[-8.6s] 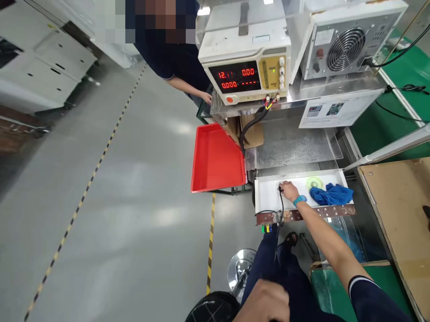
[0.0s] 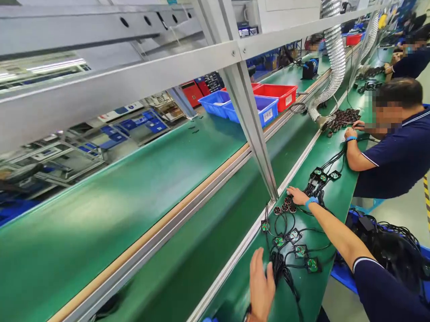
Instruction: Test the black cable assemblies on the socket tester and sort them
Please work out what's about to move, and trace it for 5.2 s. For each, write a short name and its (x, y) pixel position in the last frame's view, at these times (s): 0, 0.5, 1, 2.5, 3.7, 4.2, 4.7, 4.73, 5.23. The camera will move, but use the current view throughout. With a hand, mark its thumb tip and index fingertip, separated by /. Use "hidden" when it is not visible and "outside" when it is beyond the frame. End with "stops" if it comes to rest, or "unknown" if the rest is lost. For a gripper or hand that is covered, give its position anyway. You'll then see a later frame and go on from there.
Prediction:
bunch of black cable assemblies with green circuit boards: (290, 240) (290, 240) (297, 238) (298, 238) (298, 235) (299, 236) (300, 239) stops
left hand: (266, 264)/(263, 250) (281, 220)/(276, 216) unknown
right hand: (295, 198)/(285, 189) (290, 190)/(288, 190) (292, 194)/(285, 191) (290, 205)/(283, 200) (292, 204)/(286, 207) (292, 204)/(286, 207) (289, 208)/(285, 210) stops

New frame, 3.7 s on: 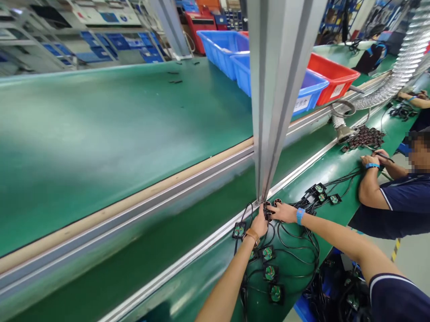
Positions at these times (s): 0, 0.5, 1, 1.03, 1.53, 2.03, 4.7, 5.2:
bunch of black cable assemblies with green circuit boards: (271, 250) (272, 252) (272, 255) (272, 255) (273, 256) (273, 254) outside outside

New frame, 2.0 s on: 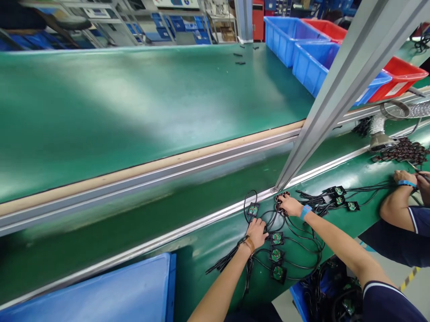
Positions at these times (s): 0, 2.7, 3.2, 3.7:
bunch of black cable assemblies with green circuit boards: (278, 239) hidden outside hidden

